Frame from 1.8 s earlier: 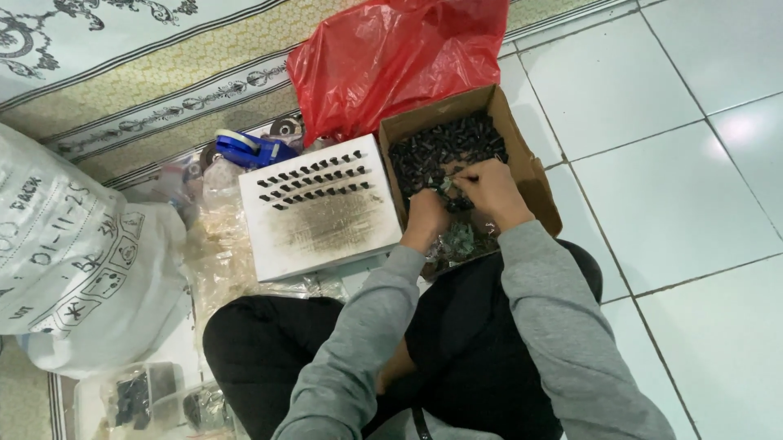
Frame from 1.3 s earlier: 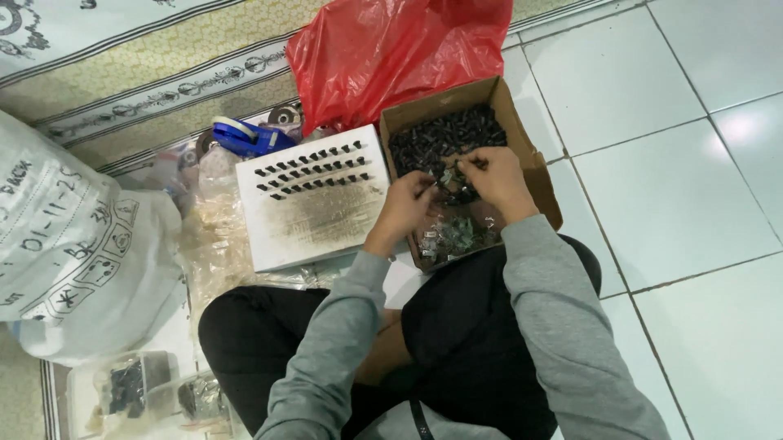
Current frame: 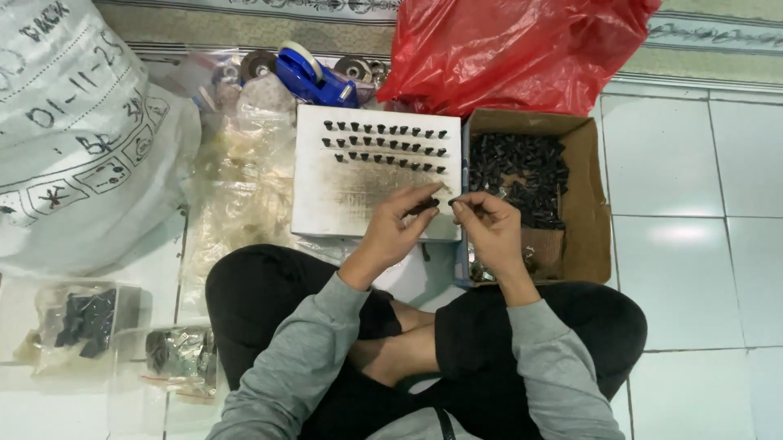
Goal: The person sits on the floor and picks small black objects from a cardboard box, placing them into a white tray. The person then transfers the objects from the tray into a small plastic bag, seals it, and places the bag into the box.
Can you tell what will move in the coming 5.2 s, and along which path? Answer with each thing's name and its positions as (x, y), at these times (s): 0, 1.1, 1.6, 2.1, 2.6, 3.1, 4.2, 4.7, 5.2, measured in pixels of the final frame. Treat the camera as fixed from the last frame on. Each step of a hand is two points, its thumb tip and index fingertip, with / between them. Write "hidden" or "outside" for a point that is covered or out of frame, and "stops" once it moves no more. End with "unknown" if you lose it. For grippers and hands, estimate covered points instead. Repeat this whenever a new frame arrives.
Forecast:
small black plastic clip: (429, 204) (432, 207) (432, 212) (433, 210) (432, 209) (424, 210) (332, 155) stops
small metal insert: (451, 202) (438, 205) (436, 210) (437, 208) (436, 206) hidden hidden hidden hidden
left hand: (436, 206)/(441, 184) (430, 209)/(433, 198) (428, 211)/(434, 202) (428, 209)/(430, 204) (429, 208)/(431, 203) (420, 218)/(423, 202) (313, 190)/(308, 160) (316, 189)/(310, 160) (303, 188)/(296, 174)
right hand: (456, 204)/(456, 201) (437, 208)/(437, 208) (437, 213)/(435, 215) (439, 213)/(436, 212) (437, 211)/(435, 211) (431, 211)/(431, 208) (330, 159)/(333, 153) (326, 162)/(324, 150) (371, 238)/(363, 234)

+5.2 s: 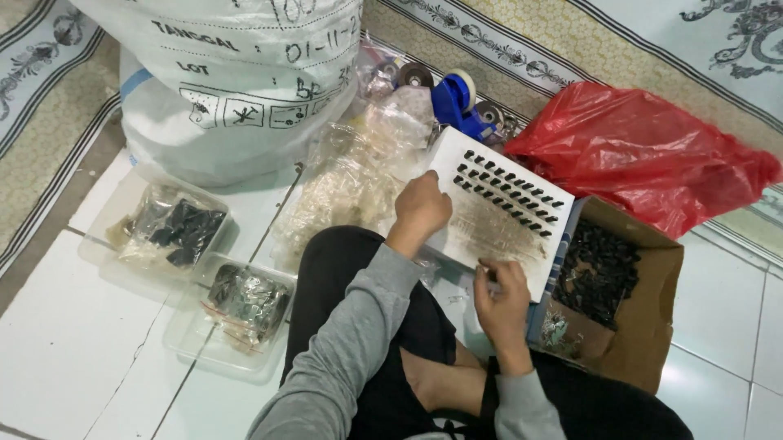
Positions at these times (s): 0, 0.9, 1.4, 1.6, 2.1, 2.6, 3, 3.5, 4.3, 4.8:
small clear plastic bag: hidden (363, 195) (440, 278) (499, 325) (505, 335) (505, 345) (527, 357) (515, 346) (494, 335) (493, 318)
left hand: (442, 199)/(433, 184) (363, 200)/(358, 188) (434, 272)/(438, 269) (478, 310)/(478, 309) (449, 315)/(453, 316) (450, 316)/(448, 306) (534, 355)/(522, 349) (508, 352)/(501, 340) (477, 325)/(481, 322) (488, 342)/(484, 322)
right hand: (481, 269)/(477, 262) (487, 333)/(485, 326) (500, 343)/(499, 333) (512, 346)/(528, 319) (552, 357)/(543, 360) (564, 357)/(560, 359) (521, 374)/(530, 364) (537, 349)/(529, 346) (497, 337)/(493, 335) (494, 336)/(500, 326)

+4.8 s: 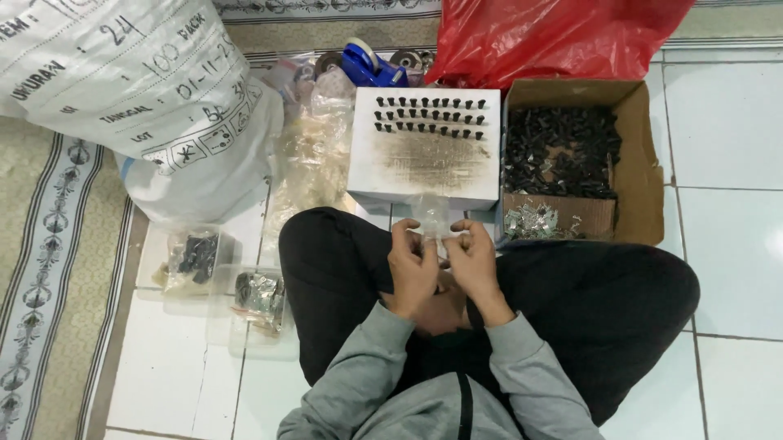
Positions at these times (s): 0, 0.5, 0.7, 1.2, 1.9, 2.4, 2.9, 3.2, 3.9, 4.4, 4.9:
small clear plastic bag: (433, 222) (433, 226) (440, 238) (443, 227) (443, 233) (444, 234) (442, 232) (452, 227) (428, 160) stops
left hand: (428, 243)/(417, 227) (428, 237)/(429, 230) (423, 223)/(431, 227) (430, 239)/(426, 231) (449, 243)/(440, 230) (433, 236)/(434, 226) (419, 232)/(421, 224) (439, 225)/(442, 223) (412, 162)/(411, 155) (406, 158)/(406, 152) (412, 158)/(413, 155)
right hand: (447, 240)/(453, 230) (447, 239)/(445, 228) (456, 229)/(448, 217) (460, 234)/(470, 208) (448, 240)/(454, 206) (447, 232)/(463, 202) (469, 231)/(470, 199) (460, 234)/(464, 205) (474, 135)/(474, 110) (481, 126)/(482, 117) (470, 128)/(478, 121)

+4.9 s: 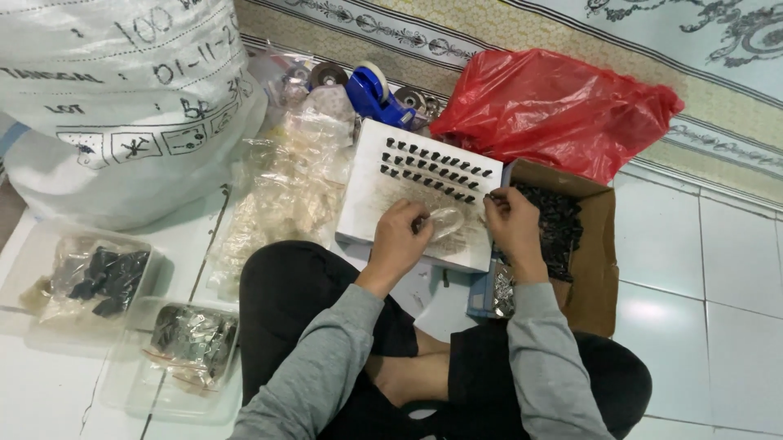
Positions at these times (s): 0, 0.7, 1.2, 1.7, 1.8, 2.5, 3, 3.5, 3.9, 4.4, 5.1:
small clear plastic bag: (444, 224) (439, 225) (441, 217) (442, 220) (441, 219) (441, 222) (444, 225) (438, 223) (445, 225) (436, 219) (431, 213)
small black plastic clip: (487, 174) (487, 174) (488, 170) (482, 174) (482, 174) (461, 220) hidden hidden hidden hidden hidden
small black plastic clip: (494, 199) (442, 228) hidden hidden hidden hidden hidden hidden hidden hidden hidden
small black plastic clip: (470, 199) (470, 199) (470, 199) (470, 199) (470, 199) (470, 199) (482, 194) (453, 222) hidden hidden hidden
right hand: (486, 201)/(492, 195) (441, 235)/(441, 225) (487, 178)/(485, 157) (484, 176)/(482, 170) (482, 176)/(482, 169) (454, 223)/(454, 212) (473, 204)/(476, 186) (445, 229)/(447, 215) (478, 218)/(491, 194) (464, 195)/(464, 181) (442, 209)/(457, 195)

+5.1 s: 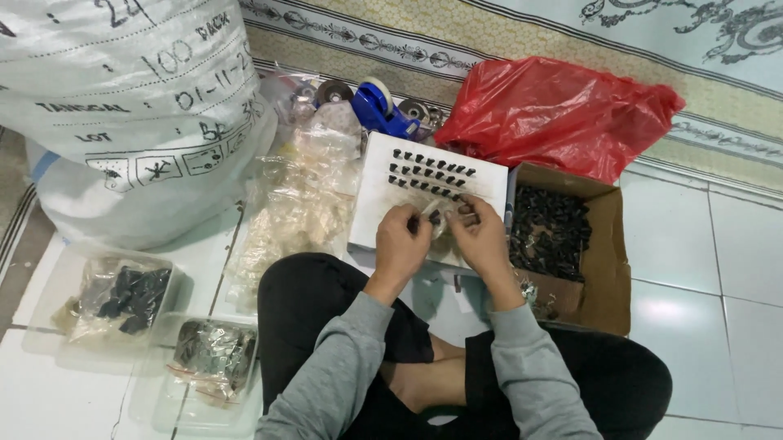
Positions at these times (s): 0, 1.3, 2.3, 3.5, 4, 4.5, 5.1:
small clear plastic bag: (437, 216) (434, 222) (432, 224) (419, 214) stops
left hand: (424, 219)/(423, 221) (425, 215)/(424, 216) (425, 212)/(423, 207) (417, 206)/(416, 202) (412, 204)/(411, 201) stops
right hand: (448, 212)/(462, 198) (454, 201)/(460, 174) (475, 201)/(481, 184) (428, 224)/(425, 205) (443, 201)/(459, 169) (450, 175)/(450, 155) (423, 221)/(414, 206)

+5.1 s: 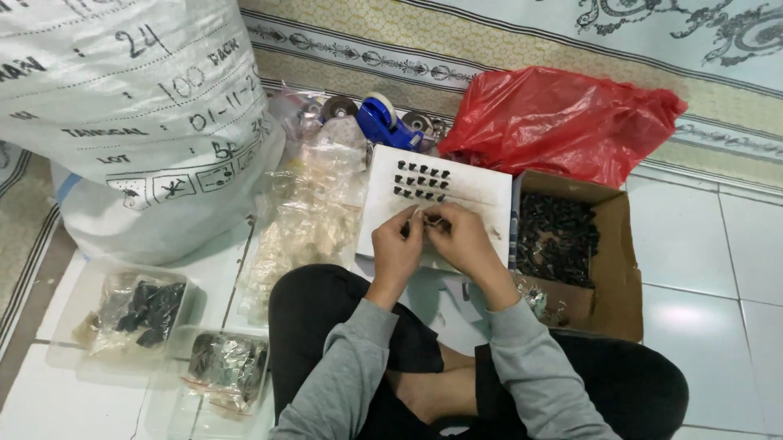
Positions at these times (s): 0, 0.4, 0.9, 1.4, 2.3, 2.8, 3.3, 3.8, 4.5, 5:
small clear plastic bag: (425, 220) (428, 226) (425, 224) (418, 224) (429, 224) (422, 220) (411, 219) (409, 224) (415, 234) (418, 241)
left hand: (419, 211)/(417, 206) (417, 215)/(418, 210) (418, 214)/(417, 210) (412, 210)/(411, 208) (423, 225)/(420, 212) (412, 211)/(410, 209) (400, 208)/(402, 206) (405, 210)/(406, 207) (400, 239)/(403, 219) (406, 233)/(406, 229)
right hand: (428, 230)/(420, 216) (473, 223)/(474, 211) (444, 196)/(444, 182) (426, 226)/(422, 214) (442, 222)/(439, 207) (435, 179)/(430, 170) (419, 215)/(411, 206) (412, 229)/(405, 220) (428, 228)/(426, 220) (425, 234)/(429, 218)

